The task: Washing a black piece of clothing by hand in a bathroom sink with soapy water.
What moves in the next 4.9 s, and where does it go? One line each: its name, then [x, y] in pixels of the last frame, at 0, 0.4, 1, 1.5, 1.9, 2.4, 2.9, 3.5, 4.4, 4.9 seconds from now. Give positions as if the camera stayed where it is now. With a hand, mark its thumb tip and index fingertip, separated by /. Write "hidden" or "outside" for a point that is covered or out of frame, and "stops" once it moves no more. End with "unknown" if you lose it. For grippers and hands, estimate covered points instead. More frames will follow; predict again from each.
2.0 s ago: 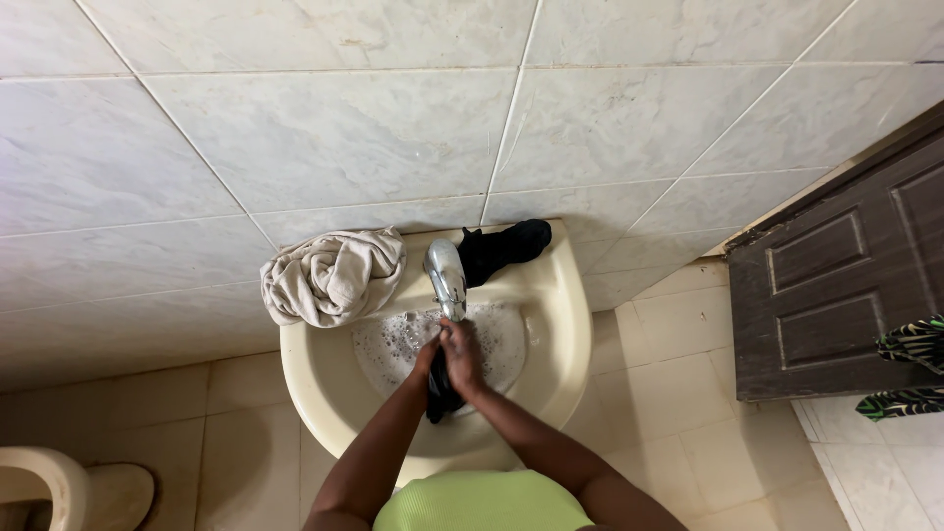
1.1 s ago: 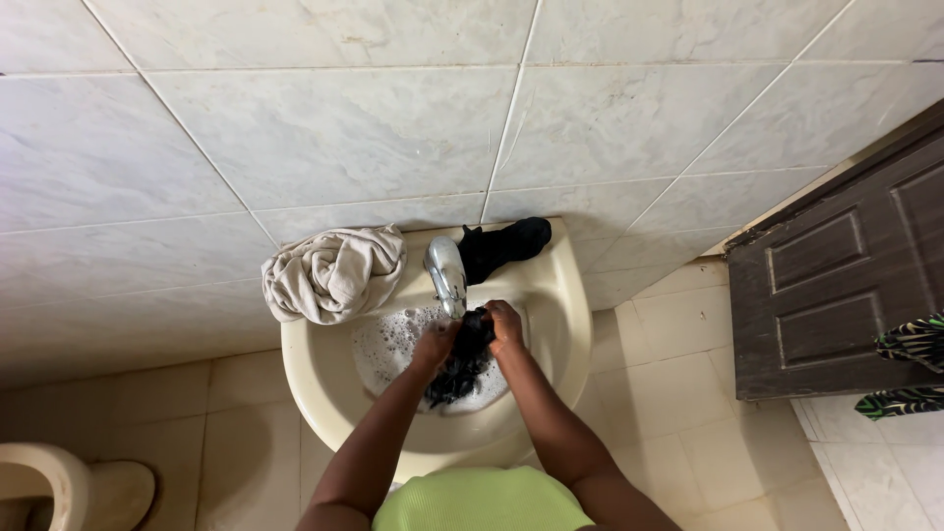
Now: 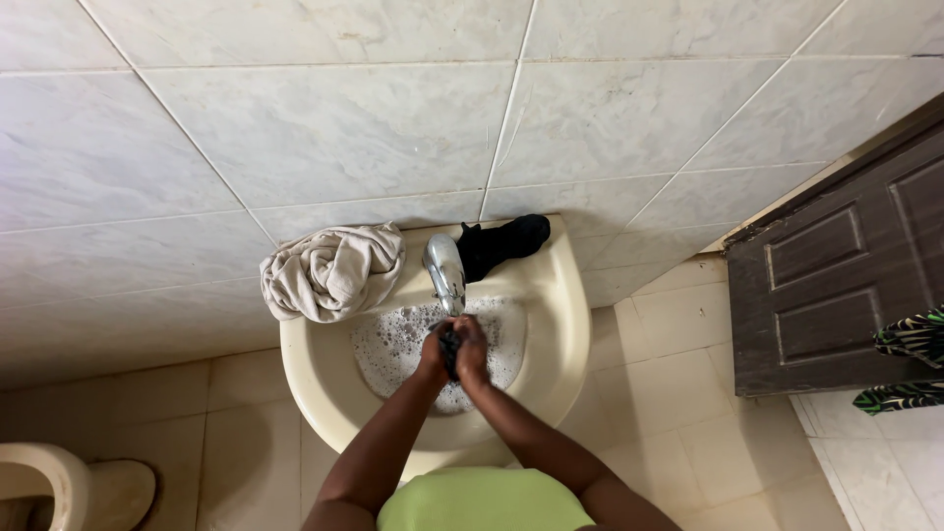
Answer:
wet black garment: [450, 350] [465, 368] [452, 376] [463, 366] [462, 361] [446, 393] [449, 361] [467, 365] [442, 393] [449, 365]
left hand: [448, 320]/[461, 321] [463, 320]/[476, 334] [442, 321]/[459, 326] [462, 326]/[479, 336] [453, 321]/[449, 325] [439, 318]/[455, 323] [440, 322]/[457, 324] [473, 323]/[475, 343] [444, 324]/[457, 324] [431, 319]/[449, 317]
right hand: [462, 323]/[455, 323] [474, 320]/[472, 316] [453, 323]/[457, 324] [471, 313]/[465, 321] [478, 318]/[479, 311] [433, 328]/[433, 331] [443, 322]/[437, 318] [477, 316]/[471, 321] [436, 337]/[434, 328] [466, 329]/[461, 327]

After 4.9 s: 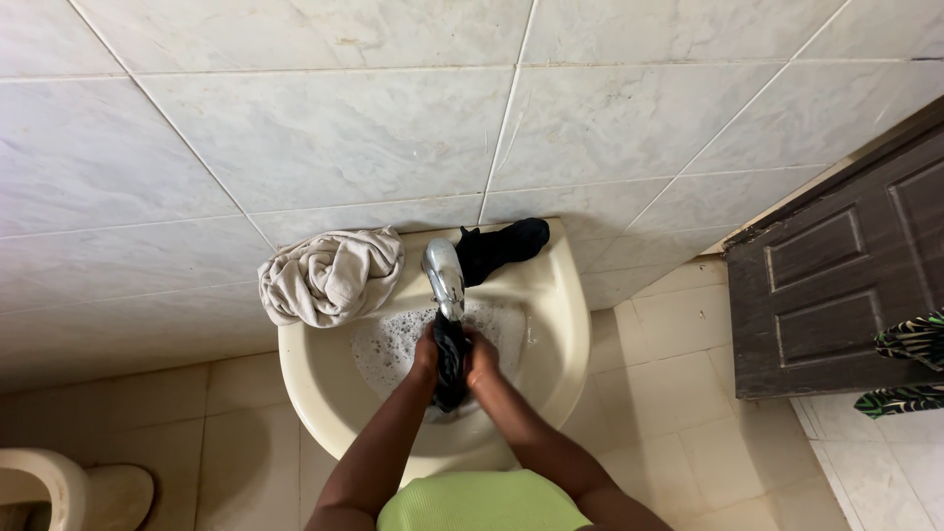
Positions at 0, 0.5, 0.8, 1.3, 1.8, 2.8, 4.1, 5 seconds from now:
wet black garment: [450, 363] [448, 359] [446, 388] [444, 387] [453, 378] [473, 357] [437, 341] [447, 374]
left hand: [432, 316]/[451, 315] [434, 313]/[452, 321] [445, 320]/[456, 318] [446, 327]/[457, 324] [455, 328]/[468, 333] [435, 327]/[454, 328] [435, 319]/[454, 326] [460, 337]/[472, 336]
right hand: [468, 327]/[462, 325] [480, 329]/[478, 328] [436, 334]/[443, 343] [426, 341]/[424, 336] [459, 315]/[456, 314] [426, 338]/[433, 340] [425, 356]/[417, 340] [463, 314]/[456, 330]

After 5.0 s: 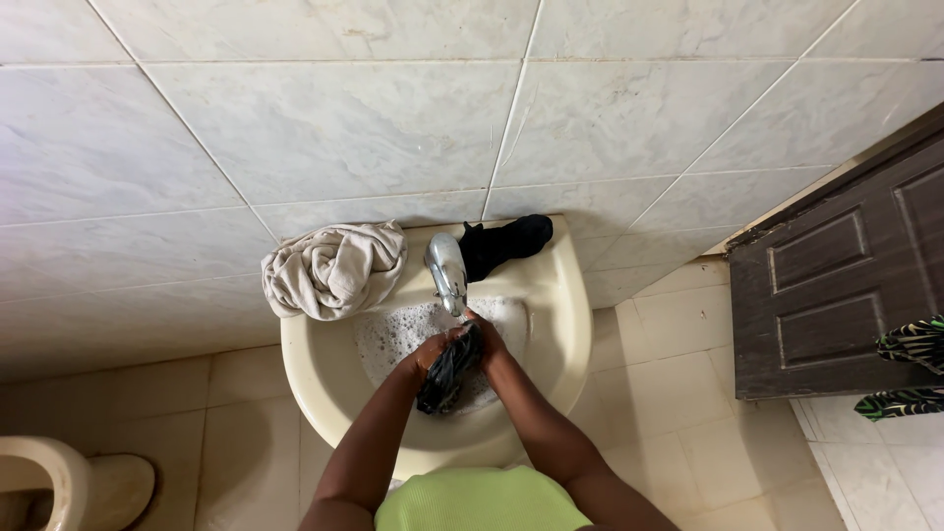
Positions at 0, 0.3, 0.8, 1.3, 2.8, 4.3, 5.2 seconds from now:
wet black garment: [450, 370] [456, 354] [445, 380] [436, 386] [442, 354] [430, 353] [418, 344]
pink soap bar: hidden hidden hidden hidden [440, 322] [393, 306] [374, 289]
left hand: [463, 334]/[474, 333] [452, 319]/[443, 321] [432, 317]/[448, 316] [436, 319]/[448, 321] [426, 318]/[439, 320] [398, 316]/[424, 309] [384, 306]/[415, 305]
right hand: [465, 310]/[459, 327] [472, 311]/[474, 302] [428, 325]/[424, 319] [428, 327]/[425, 323] [446, 325]/[443, 320] [406, 311]/[402, 302] [389, 295]/[384, 288]

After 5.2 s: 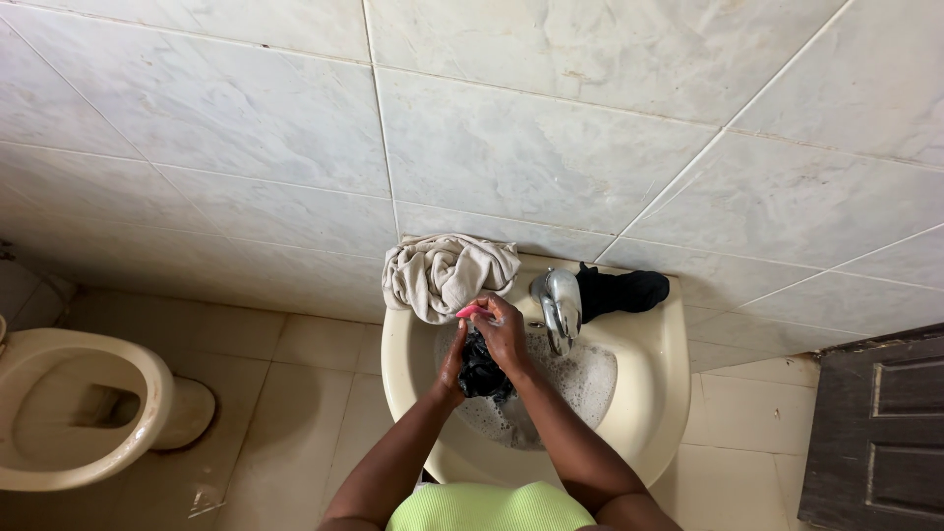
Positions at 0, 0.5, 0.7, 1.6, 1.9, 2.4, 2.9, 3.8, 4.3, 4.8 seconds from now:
wet black garment: [482, 369] [482, 368] [483, 370] [490, 380] [493, 380] [495, 381] [488, 362] [524, 368] [515, 380] [506, 391]
pink soap bar: [469, 311] [463, 297] [462, 296] [462, 270] [450, 271] [455, 274] [460, 280] stops
left hand: [461, 323]/[488, 329] [461, 320]/[491, 332] [462, 321]/[490, 329] [480, 343]/[494, 345] [486, 342]/[502, 346] [485, 338]/[503, 340] [481, 343]/[493, 344] [535, 416]/[522, 360] [523, 389]/[507, 357] [509, 346]/[524, 362]
right hand: [472, 315]/[469, 307] [468, 302]/[464, 295] [467, 303]/[464, 297] [466, 282]/[464, 270] [456, 287]/[450, 267] [465, 290]/[464, 280] [470, 377]/[477, 354] [546, 380]/[550, 367] [532, 381]/[534, 353] [516, 376]/[515, 371]

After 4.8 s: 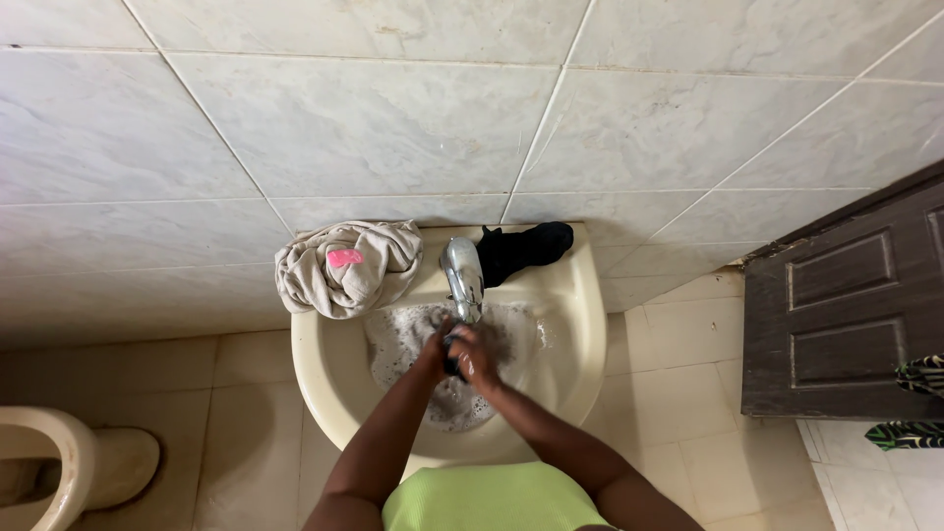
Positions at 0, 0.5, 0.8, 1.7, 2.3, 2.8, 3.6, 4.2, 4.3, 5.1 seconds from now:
wet black garment: [453, 361] [460, 337] [463, 362] [465, 373] [471, 350] [472, 351] [462, 360] [470, 354] [474, 359] [470, 341]
left hand: [449, 317]/[467, 329] [450, 319]/[463, 323] [457, 322]/[470, 329] [444, 315]/[450, 326] [449, 310]/[466, 319] [454, 313]/[471, 318] [446, 308]/[458, 311] [458, 308]/[473, 322] [461, 311]/[479, 326] [445, 303]/[461, 314]
right hand: [456, 345]/[456, 340] [440, 338]/[445, 347] [464, 318]/[467, 330] [477, 313]/[481, 324] [430, 342]/[435, 337] [437, 335]/[439, 331] [426, 342]/[436, 331] [467, 306]/[463, 314] [473, 308]/[469, 309] [425, 339]/[432, 350]

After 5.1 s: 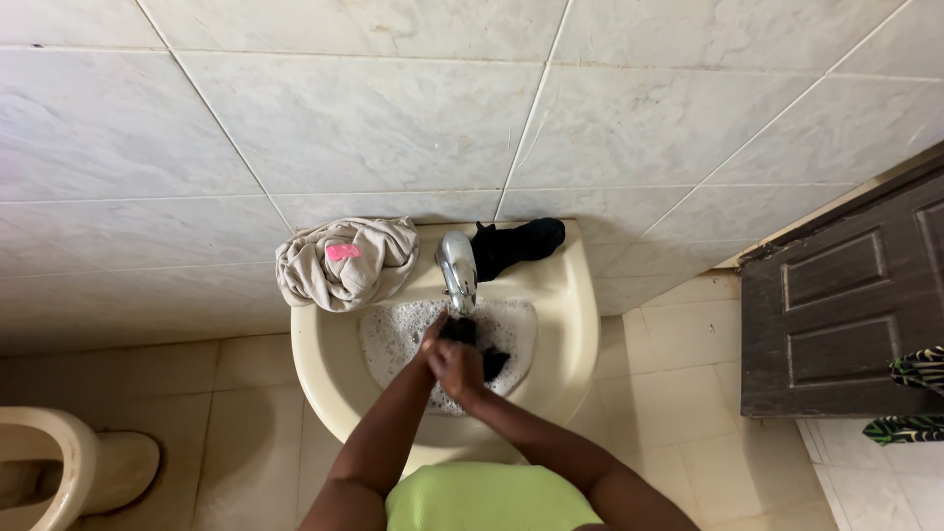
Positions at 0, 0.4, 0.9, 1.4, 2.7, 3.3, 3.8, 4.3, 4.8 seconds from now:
wet black garment: [472, 347] [469, 360] [459, 371] [467, 364] [462, 355] [464, 344] [476, 369] [461, 365] [465, 367]
left hand: [446, 309]/[463, 320] [457, 315]/[482, 333] [448, 314]/[464, 318] [450, 316]/[469, 326] [443, 310]/[455, 323] [456, 356]/[443, 322] [459, 339]/[449, 336] [441, 319]/[457, 325] [449, 325]/[466, 333]
right hand: [427, 344]/[434, 355] [470, 321]/[468, 315] [449, 319]/[453, 333] [460, 313]/[456, 322] [457, 308]/[455, 312] [462, 358]/[451, 332] [468, 330]/[461, 321] [444, 322]/[448, 337] [452, 316]/[457, 326]

